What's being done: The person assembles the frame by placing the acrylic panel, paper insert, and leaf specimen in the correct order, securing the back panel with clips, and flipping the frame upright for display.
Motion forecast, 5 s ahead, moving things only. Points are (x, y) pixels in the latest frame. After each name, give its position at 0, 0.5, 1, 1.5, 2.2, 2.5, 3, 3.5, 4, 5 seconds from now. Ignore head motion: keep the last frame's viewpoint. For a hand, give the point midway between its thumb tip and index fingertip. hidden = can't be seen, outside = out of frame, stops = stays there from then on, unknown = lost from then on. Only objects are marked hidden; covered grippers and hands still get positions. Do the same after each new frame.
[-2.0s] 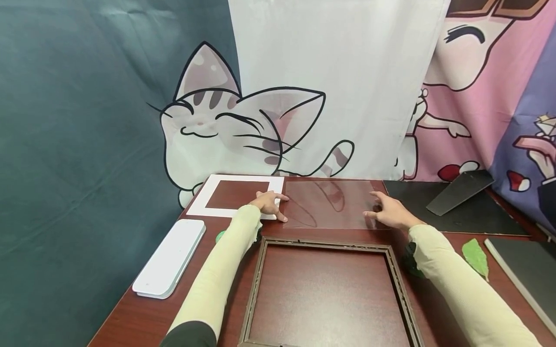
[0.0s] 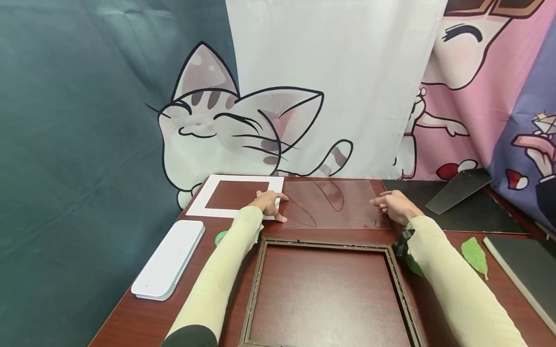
clear acrylic panel: (334, 203) (333, 204) (335, 204) (336, 203) (337, 200) (338, 197) (338, 186) (335, 180) (334, 180) (330, 204)
left hand: (287, 211) (286, 211) (286, 211) (287, 211) (287, 211) (288, 208) (292, 192) (290, 183) (284, 182) (275, 203)
right hand: (375, 199) (381, 188) (387, 183) (375, 191) (377, 190) (380, 187) (384, 179) (384, 177) (384, 180) (383, 204)

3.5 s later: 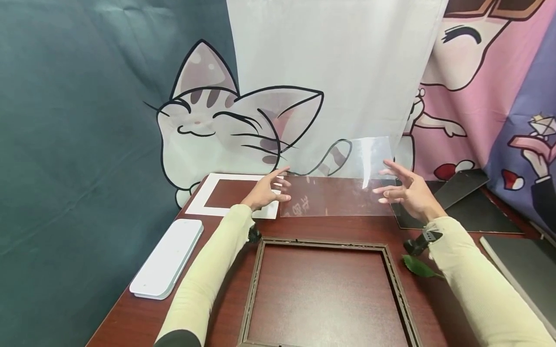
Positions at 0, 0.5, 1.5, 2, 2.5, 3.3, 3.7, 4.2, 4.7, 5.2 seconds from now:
clear acrylic panel: (334, 179) (334, 179) (330, 204) (327, 216) (326, 231) (328, 260) (329, 259) (337, 257) stops
left hand: (289, 183) (284, 182) (274, 202) (270, 216) (265, 231) (268, 260) (266, 264) (256, 289) (253, 302) (255, 295)
right hand: (384, 177) (383, 180) (382, 204) (380, 214) (383, 230) (388, 255) (392, 253) (400, 252) stops

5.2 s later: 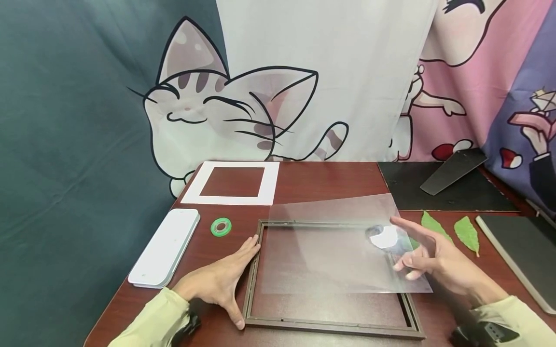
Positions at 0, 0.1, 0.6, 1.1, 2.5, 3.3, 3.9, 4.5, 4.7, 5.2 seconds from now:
clear acrylic panel: (335, 246) (334, 248) (329, 253) (329, 253) stops
brown wooden picture frame: (328, 273) (327, 271) (328, 259) stops
left hand: (253, 284) (253, 281) (255, 270) (258, 266) (258, 265) (243, 200) (240, 202) (241, 200) (241, 198) (251, 194)
right hand: (399, 240) (399, 242) (391, 246) (388, 246) (378, 254) stops

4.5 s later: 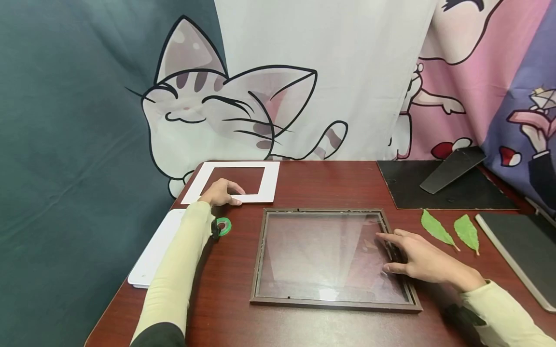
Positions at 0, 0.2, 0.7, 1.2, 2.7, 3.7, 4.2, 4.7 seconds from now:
white paper mat insert: (233, 181) (233, 180) (240, 178) (262, 174) (301, 177) (324, 178) (331, 190) (328, 208)
left hand: (240, 200) (241, 197) (250, 194) (270, 193) (314, 206) (270, 173) (269, 187) (265, 209)
right hand: (379, 254) (379, 253) (379, 254) (375, 240) (344, 178) (372, 182) (384, 194) (381, 211)

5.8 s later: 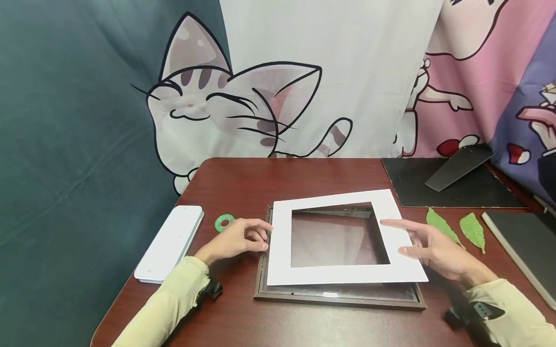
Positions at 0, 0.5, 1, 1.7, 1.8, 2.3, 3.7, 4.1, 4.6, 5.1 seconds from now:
clear acrylic panel: (333, 251) (333, 251) (333, 251) (333, 251) (333, 251) (333, 251) (330, 233) stops
brown wooden picture frame: (334, 254) (334, 254) (334, 254) (334, 254) (334, 254) (334, 253) (330, 234) stops
white paper mat insert: (337, 236) (334, 243) (332, 248) (332, 250) (333, 251) (333, 250) (329, 231) stops
light green leaf: (441, 225) (441, 225) (441, 225) (441, 225) (441, 225) (441, 225) (441, 225) (441, 225) (442, 227) (425, 220)
left hand: (269, 241) (266, 245) (267, 248) (267, 248) (267, 248) (266, 246) (267, 227) stops
right hand: (392, 235) (389, 241) (380, 249) (378, 254) (379, 255) (387, 250) (391, 231) (430, 222) (448, 236) (439, 224)

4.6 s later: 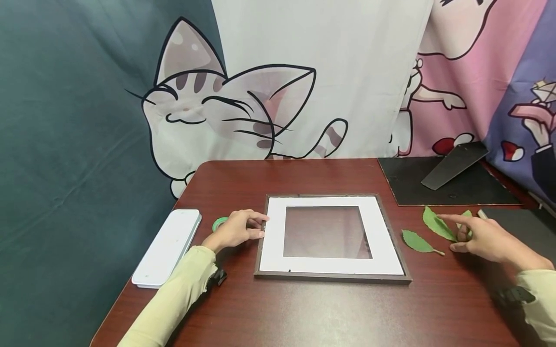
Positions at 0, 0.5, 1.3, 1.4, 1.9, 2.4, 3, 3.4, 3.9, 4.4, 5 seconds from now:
light green leaf: (438, 225) (420, 218) (349, 204) (342, 203) (323, 212) (315, 217) (308, 216) stops
right hand: (445, 234) (436, 222) (362, 208) (355, 208) (339, 214) (330, 216) (321, 215) (319, 215) (328, 211) (377, 211) (423, 240)

